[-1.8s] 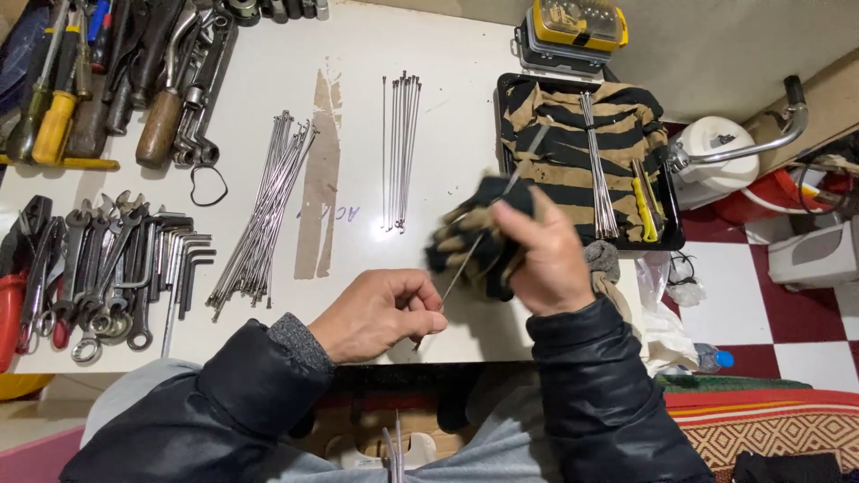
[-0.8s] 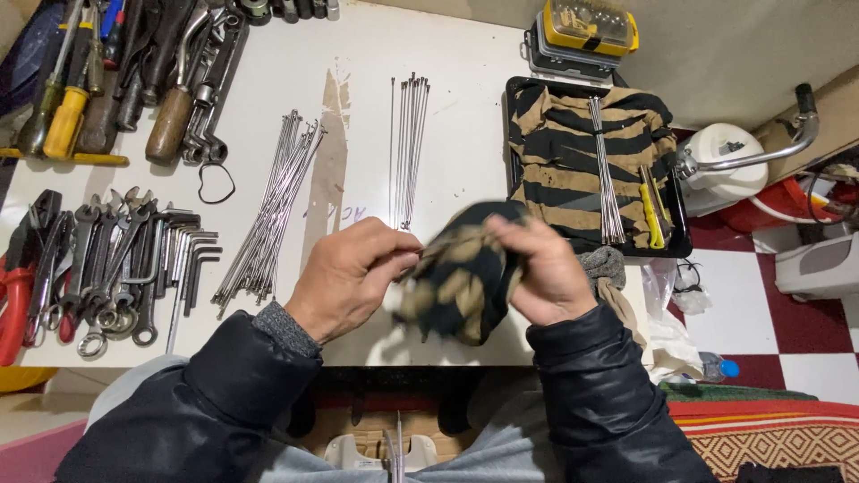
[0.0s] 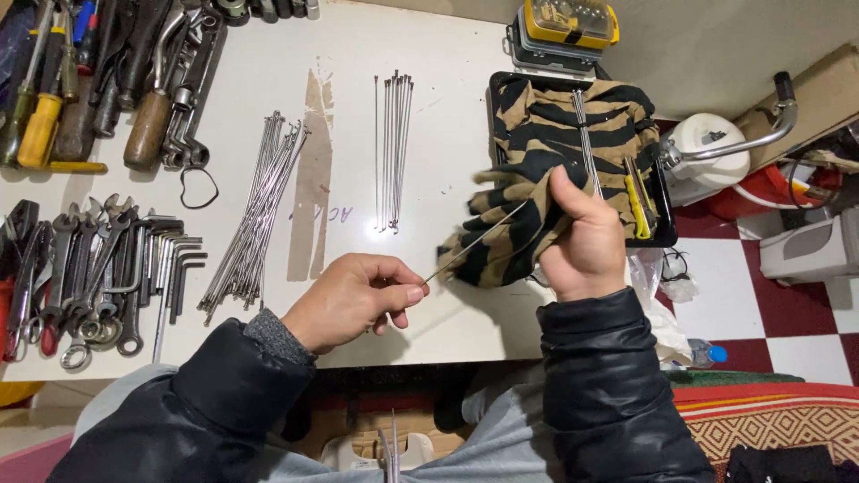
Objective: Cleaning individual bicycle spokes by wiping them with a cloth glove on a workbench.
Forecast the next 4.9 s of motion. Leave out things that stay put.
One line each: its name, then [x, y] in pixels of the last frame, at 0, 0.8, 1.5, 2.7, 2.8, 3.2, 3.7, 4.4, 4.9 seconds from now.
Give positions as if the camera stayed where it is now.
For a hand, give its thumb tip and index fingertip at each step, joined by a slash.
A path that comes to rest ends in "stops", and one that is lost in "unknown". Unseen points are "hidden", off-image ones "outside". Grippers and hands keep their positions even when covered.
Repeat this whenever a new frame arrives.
silver bicycle spoke: [472, 244] [474, 239] [482, 234] [471, 259] [471, 257] [465, 237] [476, 249] [473, 238] [478, 223]
black and tan striped cloth glove: [510, 224] [478, 232] [496, 225] [488, 224] [487, 221] [461, 235] [496, 221] [478, 230] [469, 232]
left hand: [419, 295]/[425, 294] [421, 308]/[427, 305] [419, 298]/[424, 296] [421, 315]/[434, 317] [425, 318]/[432, 316] [427, 301]/[426, 295] [424, 319]/[421, 307] [424, 312]/[421, 306] [423, 281]/[434, 284]
right hand: [554, 167]/[537, 173] [499, 193]/[496, 198] [535, 182]/[521, 175] [543, 170]/[538, 169] [537, 175]/[533, 176] [493, 194]/[490, 195] [544, 166]/[541, 161] [513, 183]/[511, 181] [488, 198]/[485, 194]

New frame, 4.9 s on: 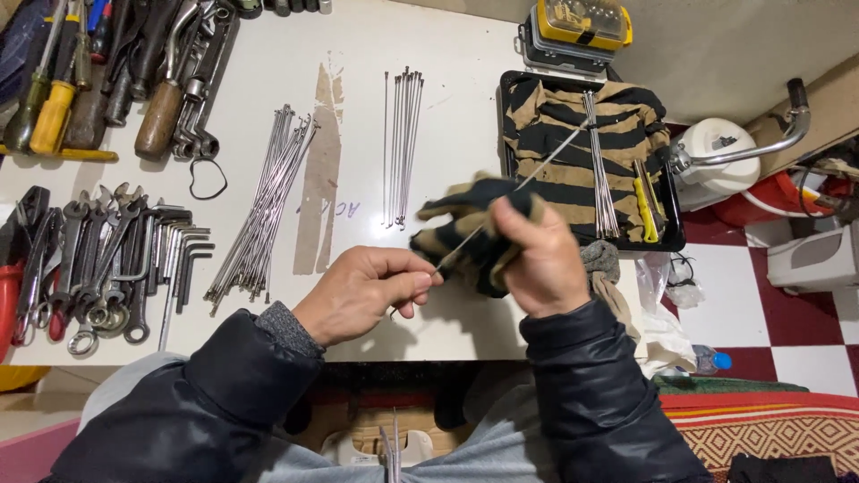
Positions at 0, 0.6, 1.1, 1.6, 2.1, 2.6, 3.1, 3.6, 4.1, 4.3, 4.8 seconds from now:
silver bicycle spoke: [486, 223] [487, 230] [496, 207] [492, 227] [495, 206] [494, 230] [486, 200] [482, 235] [473, 272] stops
black and tan striped cloth glove: [476, 232] [488, 227] [466, 243] [493, 227] [453, 253] [508, 222] [444, 263] [485, 230] [507, 220] [501, 220] [499, 218]
left hand: [429, 279]/[440, 283] [430, 301]/[428, 289] [424, 281]/[421, 265] [423, 296]/[428, 296] [432, 278]/[442, 278] [424, 305]/[421, 296] [425, 280]/[436, 285] [437, 299]/[451, 295] [433, 329]/[452, 333] stops
right hand: [496, 198]/[493, 195] [519, 187]/[521, 190] [480, 212]/[482, 208] [522, 185]/[521, 182] [458, 230]/[462, 227] [542, 176]/[545, 181] [449, 244]/[454, 244] [514, 189]/[514, 197] [552, 171]/[545, 162] [544, 181]/[539, 173] [556, 183]/[549, 169]

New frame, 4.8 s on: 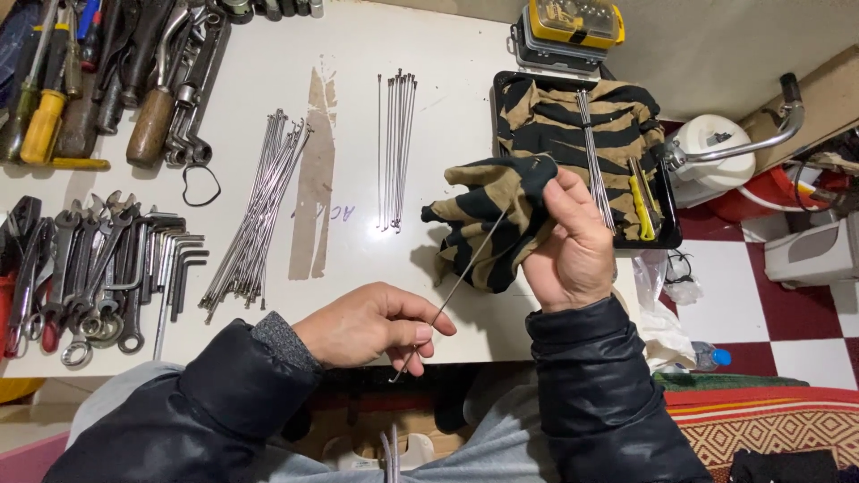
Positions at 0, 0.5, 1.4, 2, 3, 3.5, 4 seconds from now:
silver bicycle spoke: [466, 271] [471, 273] [475, 271] [471, 270] [463, 283] [469, 291] [471, 288]
left hand: [429, 332]/[453, 331] [435, 336]/[448, 333] [441, 329]/[446, 331] [440, 329]/[444, 326] [440, 337]/[435, 338] [443, 346]/[449, 352] [447, 339]/[449, 340]
right hand: [551, 183]/[543, 169] [548, 187]/[537, 187] [555, 188]/[553, 176] [554, 187]/[553, 179] [541, 186]/[544, 189] [530, 190]/[534, 195] [530, 193]/[526, 190]

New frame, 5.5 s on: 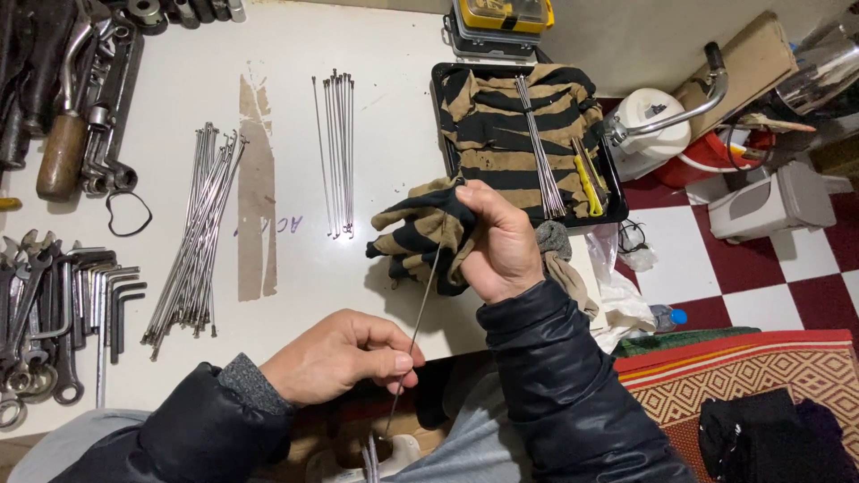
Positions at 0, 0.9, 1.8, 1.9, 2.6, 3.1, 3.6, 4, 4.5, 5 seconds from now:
silver bicycle spoke: [421, 309] [416, 272] [419, 303] [420, 301] [412, 298] [416, 306] [414, 298] [411, 298] [410, 279] [414, 277]
left hand: [413, 362]/[421, 370] [396, 320]/[407, 323] [407, 348]/[421, 359] [409, 346]/[411, 360] [404, 349]/[406, 352] [403, 348]/[411, 357] [404, 351]/[397, 349] [400, 355]/[402, 360] [401, 340]/[386, 338] [390, 338]/[389, 330]
right hand: [461, 193]/[472, 204] [465, 178]/[458, 178] [465, 184]/[458, 177] [466, 185]/[467, 182] stops

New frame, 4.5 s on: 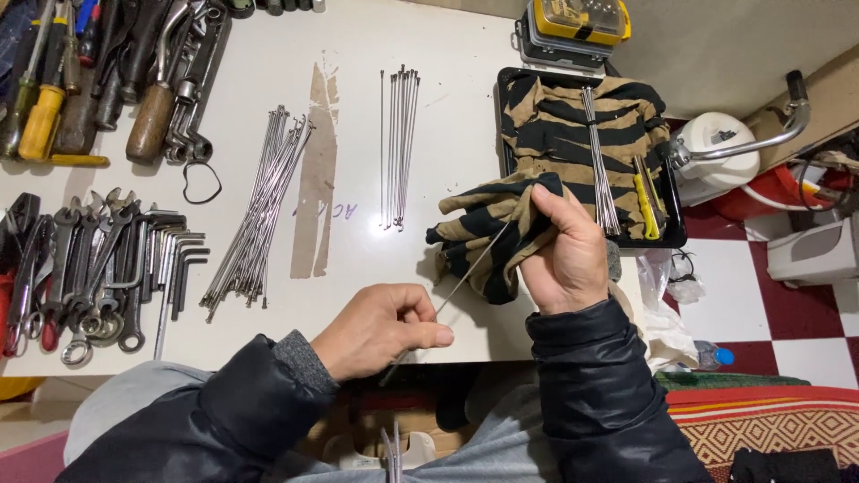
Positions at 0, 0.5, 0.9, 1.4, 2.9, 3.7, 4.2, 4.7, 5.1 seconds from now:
silver bicycle spoke: [463, 279] [468, 278] [477, 280] [465, 265] [468, 228] [465, 219] [477, 255] [467, 227] [476, 263]
black and tan striped cloth glove: [494, 232] [492, 231] [496, 229] [484, 234] [461, 257] [439, 264] [508, 225] [443, 265] [507, 231]
left hand: [448, 338]/[432, 334] [438, 335]/[436, 327] [445, 332]/[452, 340] [435, 316]/[430, 311] [430, 298]/[432, 288] [421, 283]/[430, 284] [429, 310]/[433, 305] [427, 292]/[438, 295] [432, 319]/[427, 312]
right hand: [537, 193]/[540, 189] [534, 196]/[534, 192] [543, 190]/[544, 183] [523, 195]/[523, 193] [462, 232]/[463, 229] [441, 260]/[447, 260] [561, 173]/[557, 173] [452, 246]/[466, 250] [555, 173]/[551, 173]

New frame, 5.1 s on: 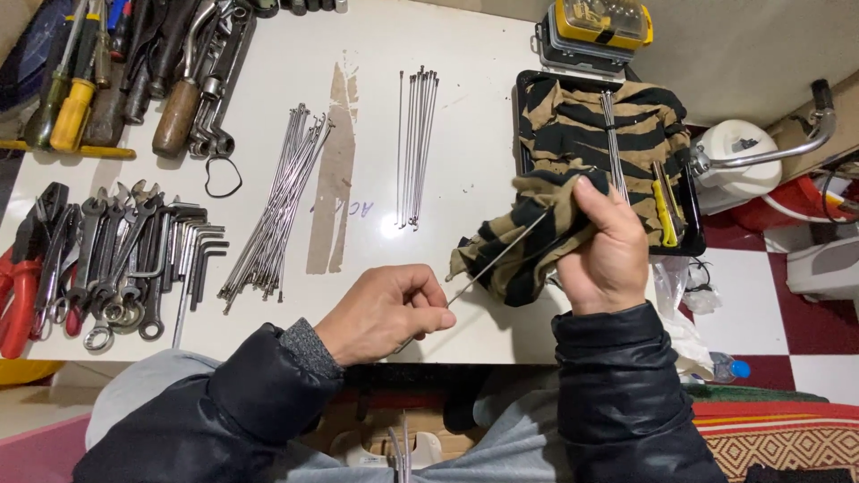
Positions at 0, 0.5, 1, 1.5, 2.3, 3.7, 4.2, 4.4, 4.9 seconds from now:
silver bicycle spoke: [493, 263] [484, 234] [486, 251] [492, 266] [488, 252] [500, 243] [498, 250] [500, 262] [478, 215]
black and tan striped cloth glove: [526, 232] [465, 262] [501, 244] [510, 231] [488, 245] [504, 238] [501, 235] [530, 232] [449, 270]
left hand: [447, 317]/[443, 310] [443, 293]/[459, 301] [449, 314]/[440, 305] [451, 322]/[462, 329] [449, 308]/[463, 317] [447, 315]/[449, 302] [445, 314]/[461, 319] [449, 319]/[459, 320] [440, 281]/[444, 277]
right hand: [576, 175]/[572, 175] [473, 247]/[482, 249] [523, 209]/[522, 220] [548, 195]/[553, 206] [520, 214]/[519, 218] [547, 198]/[545, 187] [538, 187]/[538, 189] [586, 180]/[580, 171] [449, 254]/[453, 251]

